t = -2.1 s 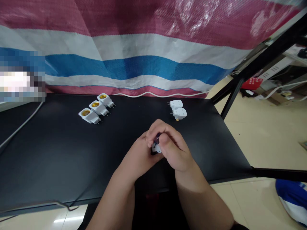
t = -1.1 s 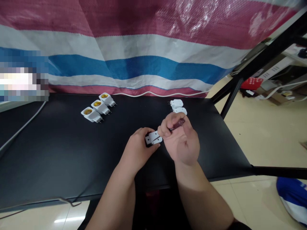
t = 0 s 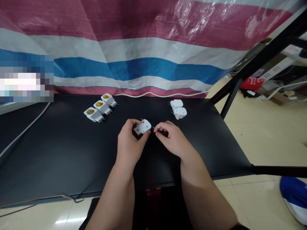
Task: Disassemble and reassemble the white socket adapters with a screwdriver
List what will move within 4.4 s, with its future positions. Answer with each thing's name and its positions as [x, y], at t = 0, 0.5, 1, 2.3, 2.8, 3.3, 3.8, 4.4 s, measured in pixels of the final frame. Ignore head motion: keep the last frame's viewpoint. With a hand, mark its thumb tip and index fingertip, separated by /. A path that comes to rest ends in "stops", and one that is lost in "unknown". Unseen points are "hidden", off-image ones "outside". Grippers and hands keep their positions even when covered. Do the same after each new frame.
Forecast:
white socket adapter: [142, 128] [154, 133] [157, 138] [146, 131] [150, 132] [153, 131] [152, 128] [150, 129]
small screwdriver: [154, 129] [146, 118] stops
left hand: [148, 131]/[141, 125] [154, 139]/[155, 128] [157, 144]/[158, 133] [152, 135]/[147, 126] [156, 138]/[150, 129] [158, 132]/[152, 128] [154, 130]/[147, 124] [157, 132]/[151, 125]
right hand: [157, 133]/[154, 133] [155, 140]/[152, 127] [160, 143]/[154, 136] [163, 130]/[164, 124] [157, 134]/[155, 125] [160, 132]/[155, 125] [157, 131]/[163, 133] [157, 129]/[156, 130]

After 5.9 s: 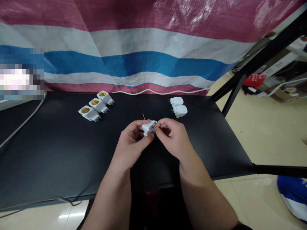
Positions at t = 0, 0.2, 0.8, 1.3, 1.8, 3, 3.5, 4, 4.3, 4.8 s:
white socket adapter: [149, 128] [143, 125] [144, 126] [147, 128] [149, 129] [148, 127] [151, 130] [148, 129] [144, 131] [150, 132]
left hand: [156, 135]/[151, 123] [150, 128]/[144, 120] [152, 128]/[143, 121] [154, 130]/[148, 123] [155, 134]/[151, 126] [154, 131]/[150, 124] [153, 134]/[151, 126] [154, 135]/[149, 125] [149, 136]/[147, 127] [151, 138]/[149, 127]
right hand: [156, 129]/[155, 129] [159, 128]/[158, 129] [158, 123]/[160, 125] [156, 128]/[154, 127] [153, 129]/[156, 131] [155, 126]/[155, 123] [156, 126]/[161, 128] [158, 126]/[160, 126] [162, 138]/[159, 131] [160, 134]/[154, 125]

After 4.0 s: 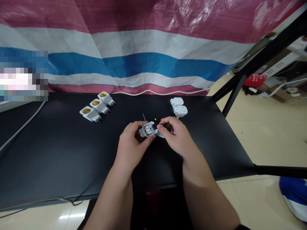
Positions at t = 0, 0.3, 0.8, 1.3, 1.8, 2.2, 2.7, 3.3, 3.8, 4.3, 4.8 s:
white socket adapter: [148, 130] [144, 132] [150, 132] [151, 134] [152, 133] [156, 131] [157, 126] [152, 124] stops
white adapter back cover: [161, 134] [161, 132] [154, 129] hidden hidden hidden hidden hidden hidden hidden hidden
left hand: [154, 136]/[150, 125] [150, 136]/[147, 127] [151, 138]/[150, 127] [152, 139]/[153, 128] [153, 138]/[153, 127] [158, 138]/[155, 123] [155, 130]/[151, 121] [147, 123]/[145, 120] [147, 123]/[146, 121] [148, 124]/[146, 122] [148, 125]/[146, 121]
right hand: [158, 126]/[160, 126] [162, 139]/[159, 131] [161, 135]/[154, 126] [159, 139]/[149, 130] [158, 139]/[150, 131] [157, 130]/[155, 122] [159, 125]/[158, 118] [155, 133]/[154, 115] [155, 132]/[154, 114] [154, 133]/[154, 116] [157, 128]/[154, 117]

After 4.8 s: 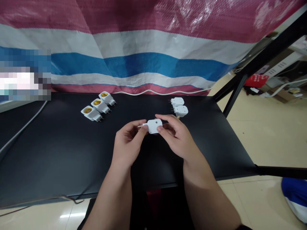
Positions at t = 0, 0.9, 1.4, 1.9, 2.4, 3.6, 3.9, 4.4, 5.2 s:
white socket adapter: [153, 127] [157, 126] [157, 126] [157, 127] [157, 128] [157, 131] [162, 131] [186, 128] [184, 119]
left hand: [149, 125]/[147, 121] [153, 128]/[149, 123] [153, 128]/[148, 123] [149, 124]/[148, 124] [149, 125]/[148, 125] [153, 129]/[151, 127] [153, 127]/[152, 127] [153, 130]/[150, 128] [155, 134]/[153, 132]
right hand: [157, 128]/[154, 116] [159, 127]/[159, 123] [156, 127]/[161, 121] [158, 125]/[161, 122] [157, 126]/[161, 123] [154, 138]/[152, 127] [162, 136]/[158, 126] [187, 133]/[183, 122] [183, 124]/[185, 117]

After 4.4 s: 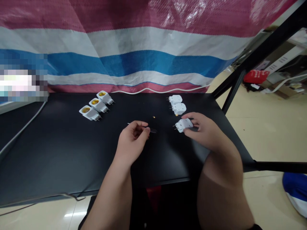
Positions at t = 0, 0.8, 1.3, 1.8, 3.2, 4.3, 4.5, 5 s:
white socket adapter: [184, 125] [182, 117] stops
small brass contact: [154, 117] [154, 117] hidden hidden [181, 127] [181, 124] stops
left hand: [150, 128]/[148, 126] [153, 132]/[151, 130] [153, 133]/[152, 131] [154, 133]/[152, 132] [154, 133]/[152, 131] [153, 133]/[152, 132] [153, 133]/[152, 132] [125, 120]/[122, 116]
right hand: [185, 130]/[181, 119] [181, 121]/[183, 114] [157, 123]/[153, 119] [168, 133]/[167, 138] [184, 136]/[180, 129] [182, 132]/[179, 125] [182, 132]/[178, 125] [170, 144]/[163, 141]

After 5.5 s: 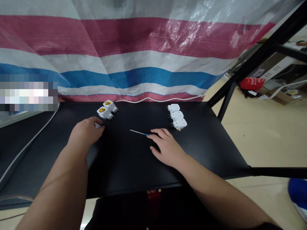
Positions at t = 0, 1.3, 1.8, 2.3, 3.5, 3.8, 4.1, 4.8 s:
small screwdriver: [144, 134] [165, 124] [153, 132] [152, 134] [153, 142] [151, 140] [158, 141] [150, 143]
white socket adapter: [98, 125] [152, 145] [154, 146] [152, 148] [155, 155] stops
left hand: [105, 127]/[102, 125] [154, 152]/[155, 138] [154, 154]/[159, 144] [156, 155]/[159, 147] [158, 161]/[159, 156] [158, 161]/[160, 154] [158, 161]/[159, 156] [158, 161]/[160, 152]
right hand: [153, 145]/[147, 138] [168, 116]/[175, 110] [154, 133]/[156, 124] [151, 137]/[153, 132] [157, 135]/[149, 147] [152, 146]/[157, 140] [164, 131]/[155, 142] [155, 140]/[153, 143]

